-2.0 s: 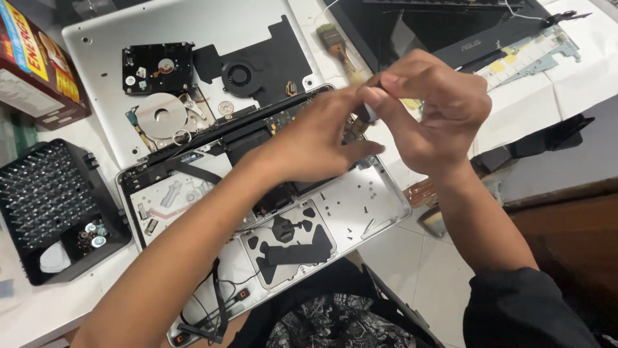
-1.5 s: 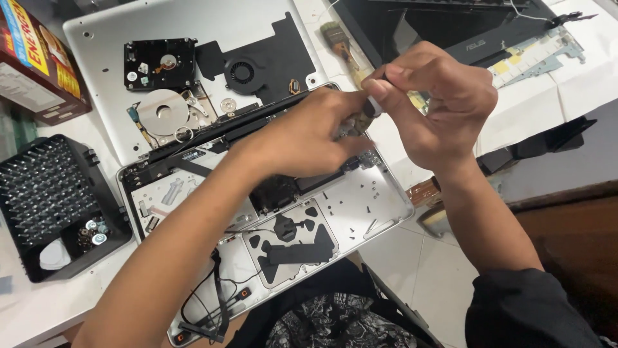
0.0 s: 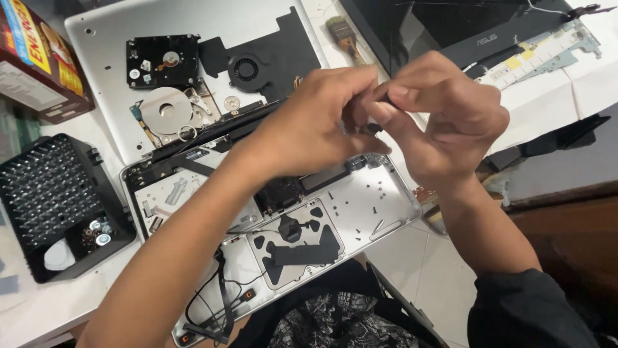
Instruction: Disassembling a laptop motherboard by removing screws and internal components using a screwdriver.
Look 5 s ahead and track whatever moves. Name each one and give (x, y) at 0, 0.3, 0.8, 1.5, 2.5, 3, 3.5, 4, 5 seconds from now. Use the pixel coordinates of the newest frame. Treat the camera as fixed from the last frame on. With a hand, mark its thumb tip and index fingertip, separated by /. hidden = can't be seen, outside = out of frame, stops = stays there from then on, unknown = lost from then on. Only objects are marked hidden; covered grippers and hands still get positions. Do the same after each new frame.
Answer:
grey and black screwdriver with yellowish tape: (372, 126) (372, 121) (373, 119) (369, 125) (371, 120) (370, 120) (371, 119) (419, 95) (443, 195)
left hand: (383, 150)/(365, 120) (374, 147)/(365, 127) (384, 142)/(377, 123) (395, 152)/(383, 107) (393, 161)/(389, 108) (388, 156)/(385, 115) (383, 157)/(345, 141) (374, 145)/(382, 119) (324, 248)/(336, 240)
right hand: (372, 98)/(397, 104) (370, 96)/(399, 104) (379, 86)/(406, 92) (374, 89)/(400, 96) (375, 89)/(400, 86) (376, 82)/(401, 86) (377, 77)/(403, 86) (486, 26)/(500, 57) (503, 156)/(504, 174)

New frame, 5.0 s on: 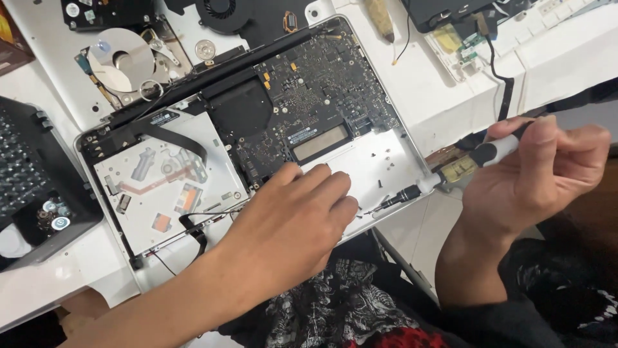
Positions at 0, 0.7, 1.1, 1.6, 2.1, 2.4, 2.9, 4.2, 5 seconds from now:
grey and black screwdriver with yellowish tape: (461, 168) (460, 172) (484, 168) (458, 126) (432, 99) (432, 100) (424, 102) (407, 96) (400, 109)
left hand: (319, 228)/(333, 220) (351, 215)/(342, 224) (339, 221)/(333, 221) (327, 147)/(315, 101) (324, 134)/(311, 128) (326, 132)/(310, 129) (329, 133)/(311, 125) (329, 135)/(316, 119) (330, 135)/(313, 125)
right hand: (546, 121)/(543, 145) (552, 130)/(548, 157) (587, 129)/(575, 148) (566, 85)/(570, 117) (529, 50)/(547, 76) (528, 50)/(544, 78) (507, 50)/(531, 65) (419, 67)/(502, 39) (420, 99)/(483, 65)

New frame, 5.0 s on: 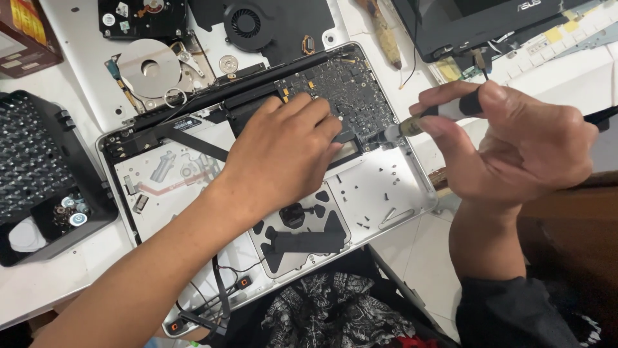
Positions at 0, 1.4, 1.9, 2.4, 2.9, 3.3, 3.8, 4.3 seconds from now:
grey and black screwdriver with yellowish tape: (412, 127) (394, 115) (383, 116) (386, 110) (395, 107) (389, 99) (390, 106) (389, 110)
left hand: (340, 148)/(324, 138) (397, 129)/(421, 88) (422, 109)/(388, 96) (418, 135)/(402, 100) (430, 127)/(384, 101) (394, 124)/(405, 103) (402, 128)/(405, 113) (377, 140)/(358, 99)
right hand: (429, 119)/(488, 92) (432, 67)/(455, 81) (395, 78)/(419, 88) (411, 66)/(435, 78) (423, 63)/(447, 72) (409, 41)/(429, 53) (413, 53)/(439, 68) (379, 81)/(428, 78)

